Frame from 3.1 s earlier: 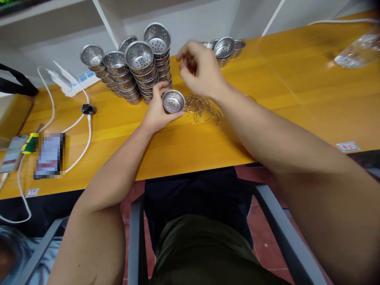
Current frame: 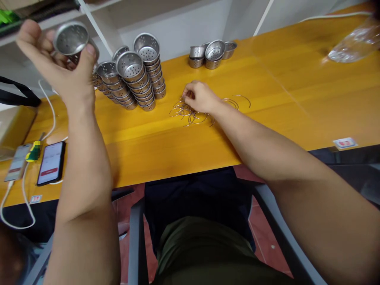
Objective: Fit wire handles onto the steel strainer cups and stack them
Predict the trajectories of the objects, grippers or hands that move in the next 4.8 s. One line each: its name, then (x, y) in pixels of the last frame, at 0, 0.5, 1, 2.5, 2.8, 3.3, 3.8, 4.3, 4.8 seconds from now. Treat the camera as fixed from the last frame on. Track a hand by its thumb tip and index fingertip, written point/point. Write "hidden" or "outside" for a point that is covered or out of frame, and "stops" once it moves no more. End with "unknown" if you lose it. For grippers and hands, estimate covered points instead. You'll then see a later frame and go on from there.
perforated steel strainer cup: (215, 50) (215, 50) (215, 50) (200, 76) (168, 71) (169, 105) (170, 105) (169, 104) (168, 102)
perforated steel strainer cup: (213, 64) (213, 64) (213, 64) (199, 86) (199, 85) stops
curved wire handle: hidden hidden hidden hidden hidden (169, 105) (172, 101) (172, 98) (173, 87)
right hand: (184, 101)/(183, 99) (184, 102)/(183, 101) (185, 103)/(184, 101) (203, 75)/(204, 77) (173, 89)/(182, 84) (167, 111)/(167, 107) (168, 103)/(166, 96) (163, 99)/(171, 99) (168, 90)/(174, 90)

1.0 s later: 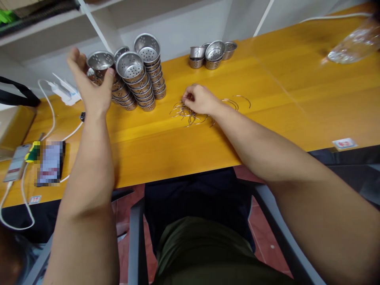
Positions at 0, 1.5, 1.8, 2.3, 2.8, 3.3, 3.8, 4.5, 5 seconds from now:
perforated steel strainer cup: (215, 51) (201, 76) (170, 71) (169, 105) (170, 105) (170, 104) (168, 102) (169, 99) (170, 103)
perforated steel strainer cup: (213, 64) (199, 86) (200, 85) stops
curved wire handle: hidden hidden hidden (169, 106) (172, 101) (172, 98) (173, 87) (185, 104) hidden
left hand: (101, 83)/(72, 50) (171, 115)/(173, 114) (174, 116)/(157, 87) (179, 120)/(167, 92) (179, 121)/(168, 92) (178, 122)/(170, 93) (175, 120)/(166, 92) (170, 114)/(163, 94) (172, 117)/(165, 97)
right hand: (185, 103)/(184, 101) (203, 75)/(205, 77) (174, 89)/(183, 85) (167, 111)/(167, 108) (168, 103)/(166, 96) (164, 100)/(171, 99) (168, 90)/(175, 90) (181, 112)/(180, 99) (176, 92)/(177, 71)

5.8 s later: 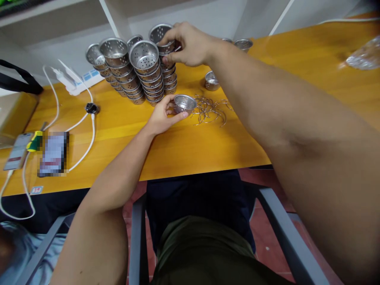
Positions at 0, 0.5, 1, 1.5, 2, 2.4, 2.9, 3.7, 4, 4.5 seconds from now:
perforated steel strainer cup: (184, 105) (184, 104) (169, 82) (136, 47) (142, 48) (144, 46) stops
perforated steel strainer cup: (212, 81) (212, 81) (212, 81) (212, 81) (212, 81) (212, 81) (210, 80) (182, 103) (183, 104) (181, 100)
curved wire handle: hidden hidden hidden hidden hidden hidden hidden (184, 101) (183, 100) (191, 79)
left hand: (187, 118)/(181, 99) (187, 117)/(181, 98) (173, 102)/(159, 73) (155, 89)/(133, 74) (155, 91)/(137, 73) (160, 92)/(135, 66) (181, 108)/(177, 85) (192, 120)/(179, 83) (191, 120)/(179, 85) (187, 116)/(175, 83)
right hand: (169, 64)/(158, 51) (178, 51)/(162, 4) (174, 100)/(180, 96) (150, 63)/(143, 65) (155, 66)/(147, 62) (208, 29)/(198, 15) (204, 89)/(210, 90) (181, 102)/(185, 95) (178, 100)/(177, 98) (187, 79)/(190, 81)

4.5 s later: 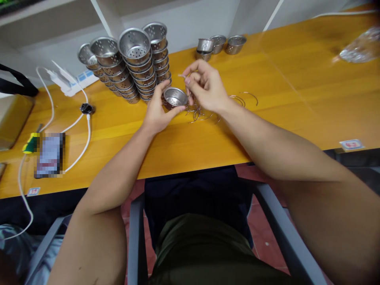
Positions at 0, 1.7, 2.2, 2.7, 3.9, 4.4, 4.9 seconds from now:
perforated steel strainer cup: (175, 99) (81, 45) (83, 47) (81, 44) stops
perforated steel strainer cup: (205, 45) (205, 45) (205, 45) (205, 45) (209, 46) (194, 73) (179, 74)
perforated steel strainer cup: (203, 55) (203, 55) (203, 55) (203, 55) (207, 60) (194, 86) hidden
curved wire handle: (183, 78) (190, 99) (189, 100) (189, 100) hidden hidden hidden
left hand: (182, 114)/(169, 82) (79, 50)/(57, 37) (89, 81)/(69, 44) (151, 85)/(153, 62) (170, 108)/(174, 106) (172, 108)/(176, 106) (175, 105)/(158, 78)
right hand: (178, 77)/(183, 79) (186, 101)/(190, 100) (186, 101)/(189, 100) (185, 102)/(189, 99) (202, 63)/(204, 56) (194, 91)/(196, 87) (176, 90)/(184, 86)

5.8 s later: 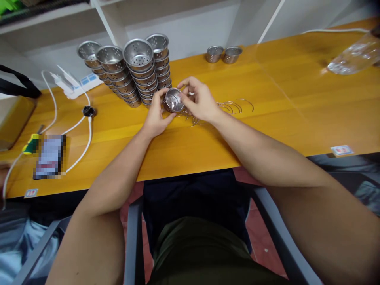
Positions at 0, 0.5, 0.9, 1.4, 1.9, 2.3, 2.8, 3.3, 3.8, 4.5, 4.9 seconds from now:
perforated steel strainer cup: (174, 100) (176, 102) (171, 100) (170, 98) (74, 21) (103, 42) (109, 40) (117, 47) stops
perforated steel strainer cup: hidden hidden (191, 90) (191, 90) (191, 90) (191, 90) (191, 90) (192, 89) (188, 85) (180, 106) (176, 106)
curved wire handle: (175, 99) (178, 98) (193, 82) hidden hidden hidden hidden hidden hidden hidden hidden
left hand: (174, 120)/(167, 91) (179, 119)/(171, 92) (176, 117)/(165, 92) (175, 118)/(157, 81) (88, 54)/(54, 18) (103, 80)/(78, 27) (148, 73)/(95, 37) unknown
right hand: (169, 94)/(176, 94) (170, 91)/(176, 94) (184, 77)/(189, 81) (182, 91)/(189, 89) (183, 95)/(187, 94) (181, 96)/(187, 94) (186, 95)/(186, 95) (187, 91)/(189, 87) (181, 93)/(188, 93) (176, 107)/(180, 96) (172, 103)/(174, 101)

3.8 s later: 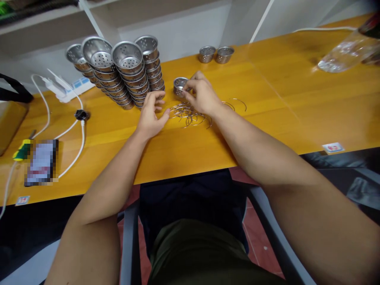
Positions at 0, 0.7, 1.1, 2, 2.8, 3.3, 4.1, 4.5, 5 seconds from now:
perforated steel strainer cup: (181, 87) (173, 108) (169, 109) (176, 108) (177, 106) (119, 40) (124, 45) stops
curved wire handle: hidden (173, 108) (171, 105) (177, 102) (179, 102) (180, 102) (181, 100) hidden hidden
left hand: (170, 111)/(165, 96) (180, 124)/(171, 99) (177, 117)/(172, 103) (177, 116)/(176, 104) (183, 126)/(170, 98) (126, 51)/(96, 18) (174, 104)/(175, 97) (171, 112)/(167, 116) (170, 114)/(166, 119)
right hand: (175, 94)/(182, 95) (170, 109)/(174, 98) (165, 105)/(167, 103) (170, 100)/(171, 102) (174, 103)/(181, 101) (174, 103)/(179, 101) (174, 102)/(179, 98) (184, 93)/(183, 86) (214, 74)/(215, 45)

